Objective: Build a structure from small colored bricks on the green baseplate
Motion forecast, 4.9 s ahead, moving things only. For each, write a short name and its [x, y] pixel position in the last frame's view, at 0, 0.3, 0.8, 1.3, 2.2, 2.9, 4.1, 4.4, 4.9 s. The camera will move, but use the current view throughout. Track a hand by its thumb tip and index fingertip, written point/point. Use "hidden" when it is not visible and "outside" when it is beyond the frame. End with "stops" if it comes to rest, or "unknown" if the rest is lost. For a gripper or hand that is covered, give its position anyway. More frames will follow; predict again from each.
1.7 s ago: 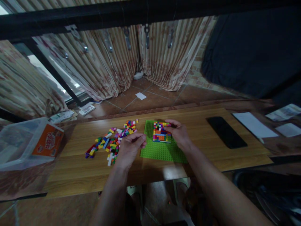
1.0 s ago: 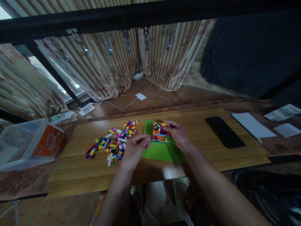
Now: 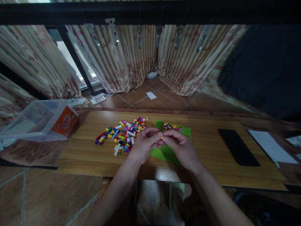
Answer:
small yellow brick: [162, 137] [165, 135] [164, 135] [163, 136] [163, 136] [180, 130] [178, 128] [174, 126] [174, 126]
left hand: [164, 134]/[160, 133] [165, 134]/[162, 134] [166, 139]/[165, 132] [165, 138]/[162, 130] [162, 138]/[159, 130] [159, 137]/[159, 131] [157, 139]/[160, 133] stops
right hand: [164, 138]/[161, 136] [166, 135]/[165, 135] [166, 134]/[166, 134] [166, 136]/[164, 135] [165, 137]/[162, 135] [183, 130]/[180, 130] [179, 127]/[178, 128] [175, 128]/[175, 125] [173, 128]/[174, 125]

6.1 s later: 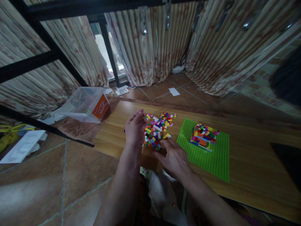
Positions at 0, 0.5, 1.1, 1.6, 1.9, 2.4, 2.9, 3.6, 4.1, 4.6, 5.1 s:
small green brick: hidden [164, 142] [183, 136] [191, 133] [192, 134] [205, 129] [220, 134] [226, 132] [216, 134] [212, 132] [207, 132]
left hand: [144, 113]/[143, 111] [157, 118]/[156, 117] [185, 138]/[184, 137] [194, 137]/[190, 135] [196, 137]/[191, 136] [203, 137]/[199, 135] [197, 137]/[197, 137] [196, 138]/[195, 138] [193, 138]/[194, 138] stops
right hand: [156, 152]/[159, 144] [167, 145]/[163, 135] [184, 140]/[186, 130] [194, 137]/[192, 133] [194, 137]/[191, 134] [208, 134]/[205, 130] [224, 136]/[219, 135] [232, 135]/[225, 132] [221, 135]/[215, 134] [215, 135]/[211, 132] [210, 133]/[204, 133]

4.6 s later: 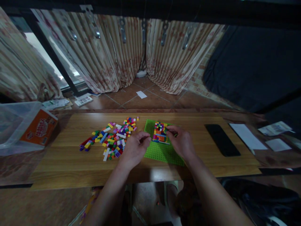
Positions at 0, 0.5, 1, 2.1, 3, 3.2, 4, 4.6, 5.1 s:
left hand: [151, 139]/[152, 139] [151, 139]/[152, 139] [152, 141]/[154, 141] [118, 131]/[120, 129] [113, 131]/[116, 129] [112, 132]/[115, 130] [108, 141]/[114, 142] [114, 146]/[116, 146] [114, 142]/[116, 144]
right hand: [168, 132]/[166, 129] [165, 130]/[162, 132] [164, 131]/[161, 134] [148, 143]/[143, 143] [126, 150]/[121, 149] [125, 152]/[121, 150] [131, 148]/[126, 148] [129, 149]/[126, 150] [131, 141]/[127, 142]

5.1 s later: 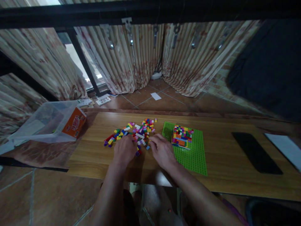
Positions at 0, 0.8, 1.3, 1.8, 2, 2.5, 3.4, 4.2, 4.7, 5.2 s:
small dark green brick: hidden [172, 142] [181, 138] [193, 132] [189, 132] [187, 132] hidden hidden hidden hidden
left hand: [135, 141]/[135, 142] [172, 141]/[169, 145] [184, 139]/[182, 146] [173, 135]/[173, 135] [176, 139]/[174, 136] [178, 141]/[177, 136] [178, 142]/[177, 137] [161, 136]/[164, 135] [155, 130]/[153, 130] [162, 129]/[162, 132]
right hand: [151, 141]/[147, 142] [170, 143]/[165, 139] [184, 141]/[178, 138] [195, 132]/[192, 131] [190, 133]/[188, 132] [187, 133]/[186, 132] [189, 131]/[188, 133] [193, 129]/[193, 132] [193, 130]/[193, 133] [196, 129]/[195, 133]

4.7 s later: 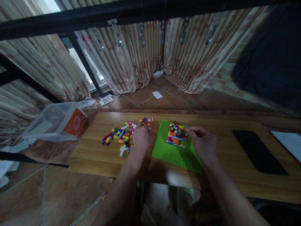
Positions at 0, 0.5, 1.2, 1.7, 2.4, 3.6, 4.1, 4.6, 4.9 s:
small pink brick: hidden [156, 127] [187, 129] [183, 133] [183, 132] hidden hidden hidden hidden
left hand: [150, 129]/[149, 129] [156, 128]/[157, 131] [167, 134]/[169, 132] [169, 141]/[170, 139] [170, 142]/[171, 140] [171, 143]/[170, 139] [172, 145]/[172, 140] [172, 147]/[172, 143] [167, 141]/[171, 138]
right hand: [187, 128]/[187, 131] [189, 128]/[189, 131] [186, 131]/[186, 131] [182, 134]/[181, 134] [183, 133]/[182, 134] [188, 130]/[187, 132] [190, 132]/[186, 135] [188, 132]/[186, 135] [194, 128]/[192, 127]

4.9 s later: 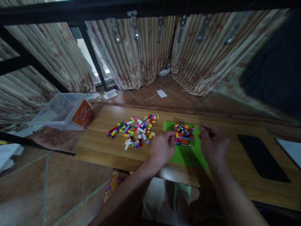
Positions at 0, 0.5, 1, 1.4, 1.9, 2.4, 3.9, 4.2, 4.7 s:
left hand: [173, 138]/[177, 136] [133, 118]/[132, 116] [118, 117]/[116, 115] [117, 118]/[115, 116] [117, 118]/[116, 116] [117, 118]/[116, 116] [173, 134]/[174, 133] [174, 134]/[173, 132] [176, 136]/[176, 132]
right hand: [200, 128]/[198, 127] [157, 144]/[152, 144] [136, 148]/[133, 145] [135, 145]/[131, 145] [146, 141]/[142, 140] [129, 150]/[132, 147] [184, 130]/[181, 129] [204, 130]/[200, 128] [196, 129]/[194, 127]

